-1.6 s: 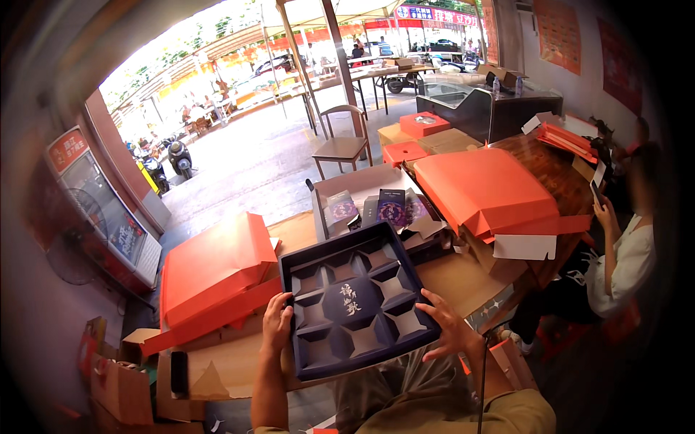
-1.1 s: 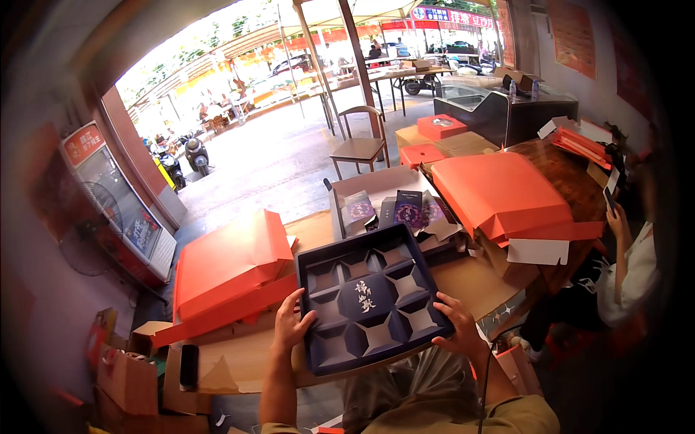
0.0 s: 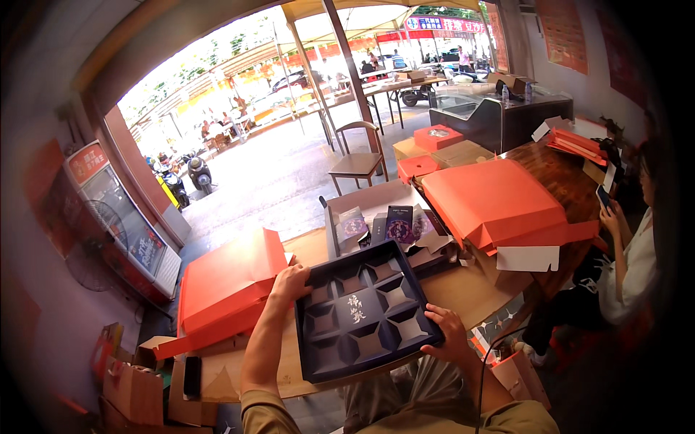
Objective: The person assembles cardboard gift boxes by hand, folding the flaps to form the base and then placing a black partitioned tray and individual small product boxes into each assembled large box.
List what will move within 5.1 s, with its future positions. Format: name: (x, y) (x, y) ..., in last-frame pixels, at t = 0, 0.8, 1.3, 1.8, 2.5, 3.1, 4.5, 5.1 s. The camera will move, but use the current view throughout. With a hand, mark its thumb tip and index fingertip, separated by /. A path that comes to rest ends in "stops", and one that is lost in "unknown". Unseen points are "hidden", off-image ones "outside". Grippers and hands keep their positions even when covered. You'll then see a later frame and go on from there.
black partitioned tray box: (362, 309) (356, 306) (356, 305) (356, 306) (357, 316) (344, 321) (272, 308) (274, 307)
left hand: (310, 287)/(304, 278) (338, 372)/(339, 355) (334, 371)/(341, 359) (345, 376)/(348, 356) (324, 358)/(316, 332) (309, 375)/(280, 344) (227, 345)/(220, 330) (338, 372)/(323, 354)
right hand: (418, 348)/(428, 313) (419, 346)/(424, 318) (420, 348)/(420, 325) (418, 356)/(425, 338) (427, 359)/(430, 338) (425, 342)/(427, 313) (388, 238)/(409, 213) (404, 233)/(426, 207)

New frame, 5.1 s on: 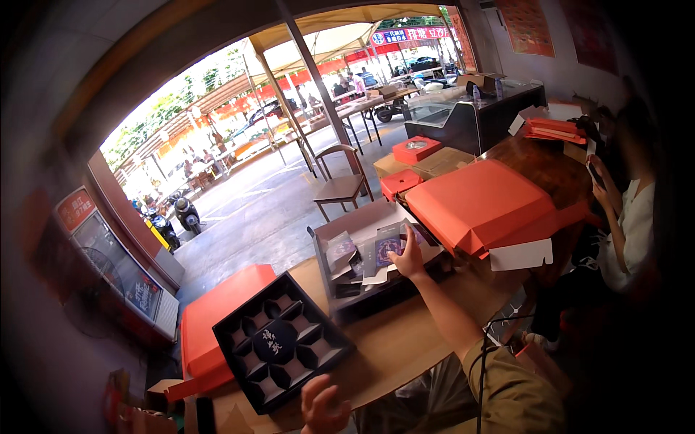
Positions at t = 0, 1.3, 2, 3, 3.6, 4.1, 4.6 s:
small purple mooncake box: (388, 251) (367, 326) (374, 323) (384, 327) (383, 328) (388, 335) (389, 339)
left hand: (347, 398)/(328, 383) (362, 333)/(368, 324) (366, 331)/(354, 316) (374, 327)/(363, 320) (377, 330)/(356, 316) (367, 329)/(370, 319) (369, 330)/(373, 320)
right hand: (391, 252)/(410, 223) (375, 335)/(366, 302) (385, 330)/(360, 312) (382, 316)/(377, 309) (382, 317)/(377, 306) (386, 332)/(369, 315) (388, 338)/(365, 309)

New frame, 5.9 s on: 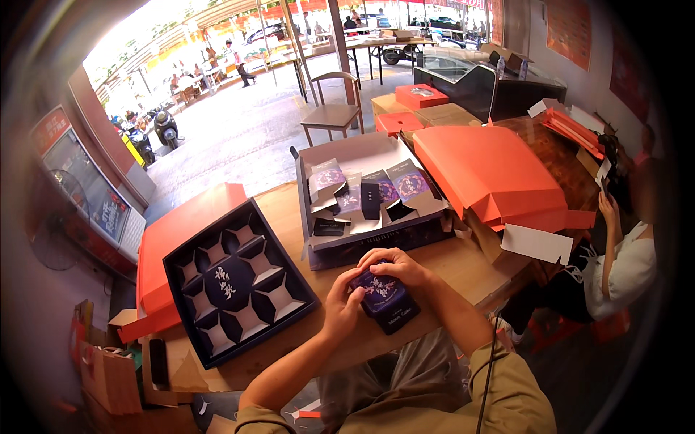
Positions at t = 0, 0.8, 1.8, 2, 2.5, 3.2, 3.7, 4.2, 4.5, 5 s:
small purple mooncake box: (382, 296) (362, 279) (364, 286) (370, 285) (371, 284) (372, 286) (372, 287) (372, 287) (375, 274) (359, 269)
left hand: (362, 298)/(358, 268) (358, 283)/(337, 264) (337, 280)/(331, 260) (344, 284)/(317, 258) (348, 290)/(353, 272) (346, 294)/(352, 279) (349, 286)/(350, 280) (355, 291)/(353, 272) (369, 294)/(352, 265) (371, 294)/(341, 263)
right hand: (372, 270)/(362, 269) (367, 276)/(367, 235) (376, 290)/(357, 262) (379, 286)/(359, 257) (373, 287)/(356, 250) (372, 282)/(357, 257) (371, 288)/(355, 259) (369, 282)/(359, 261) (374, 264)/(368, 249) (381, 279)/(361, 240)

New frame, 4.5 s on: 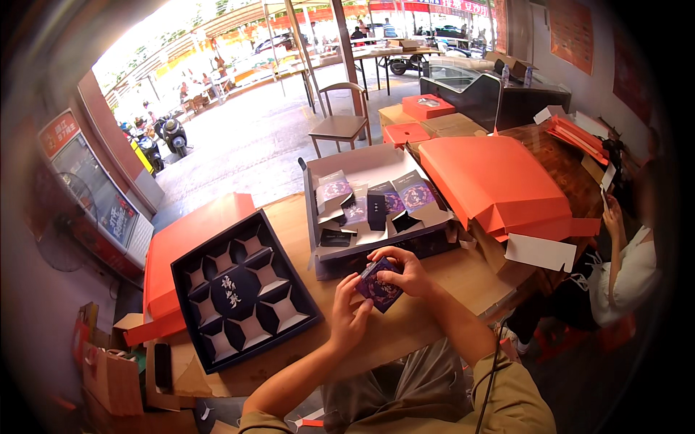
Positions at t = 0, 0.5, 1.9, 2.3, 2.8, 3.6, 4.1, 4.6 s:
black partitioned tray box: (239, 291) (239, 291) (239, 291) (239, 291) (239, 291) (292, 349) stops
small purple mooncake box: (380, 284) (366, 279) (370, 276) (379, 293) (305, 373) (297, 373) (303, 377) (296, 387)
left hand: (374, 304)/(358, 275) (376, 304)/(348, 273) (380, 305)/(349, 277) (387, 325)/(368, 291) (310, 395)/(289, 369) (320, 391)/(287, 375) (308, 401)/(302, 359) (310, 410)/(280, 370)
right hand: (380, 275)/(374, 259) (386, 289)/(367, 250) (379, 273)/(370, 253) (381, 288)/(364, 256) (326, 325)/(312, 299) (384, 383)/(393, 370) (352, 331)/(347, 313) (345, 361)/(323, 347)

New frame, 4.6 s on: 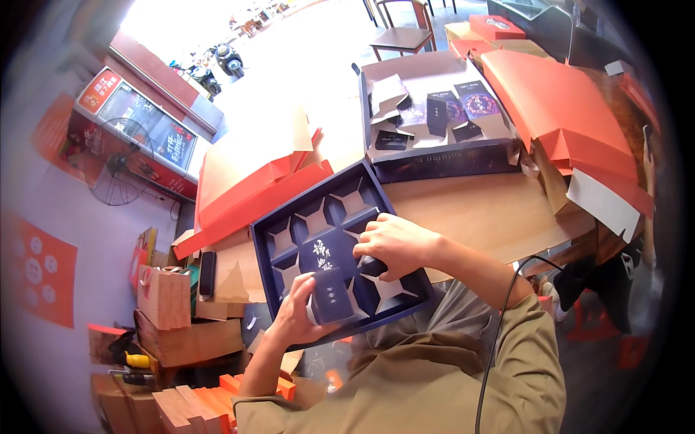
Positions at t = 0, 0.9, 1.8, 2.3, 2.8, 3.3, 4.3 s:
black partitioned tray box: (335, 256) (335, 258) (334, 257) (332, 257) (333, 257) (320, 255) (304, 201)
small purple mooncake box: (330, 296) (347, 289) (358, 302) (349, 301) (281, 239) stops
small purple mooncake box: (443, 112) (443, 112) (443, 112) (443, 112) (443, 112) (443, 112) (416, 55)
left hand: (339, 324)/(313, 275) (330, 321)/(320, 284) (336, 324)/(355, 290) (336, 306)/(330, 299) (270, 295)/(267, 286) (277, 324)/(253, 291) (285, 255)/(242, 220)
right hand: (384, 275)/(364, 256) (380, 279)/(364, 257) (384, 272)/(355, 256) (386, 272)/(354, 254) (368, 247)/(372, 237) (380, 217)/(385, 211) (424, 72)/(441, 39)

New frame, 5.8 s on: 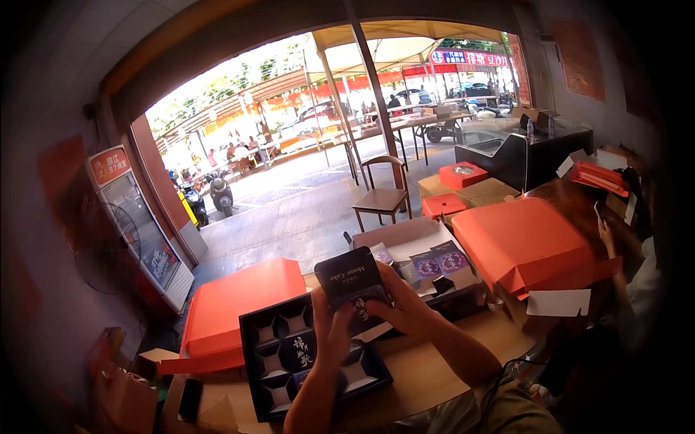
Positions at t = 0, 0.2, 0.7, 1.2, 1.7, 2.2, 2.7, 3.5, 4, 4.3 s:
small purple mooncake box: (356, 295) (364, 298) (359, 309) (367, 310) (369, 314) (364, 308) (374, 269) (378, 305) stops
left hand: (349, 307)/(336, 282) (351, 300)/(345, 280) (343, 298)/(340, 282) (342, 302)/(350, 297) (346, 306)/(353, 300) (336, 298)/(344, 281) (347, 299)/(325, 279) (348, 299)/(344, 286) (338, 296)/(341, 288) (357, 307)/(358, 298)
right hand: (367, 306)/(367, 265) (371, 306)/(374, 271) (371, 326)/(368, 291) (370, 327)/(359, 284) (370, 329)/(356, 301) (369, 324)/(367, 299) (384, 283)/(402, 270) (382, 307)/(369, 272) (379, 313)/(376, 258) (379, 320)/(373, 261)

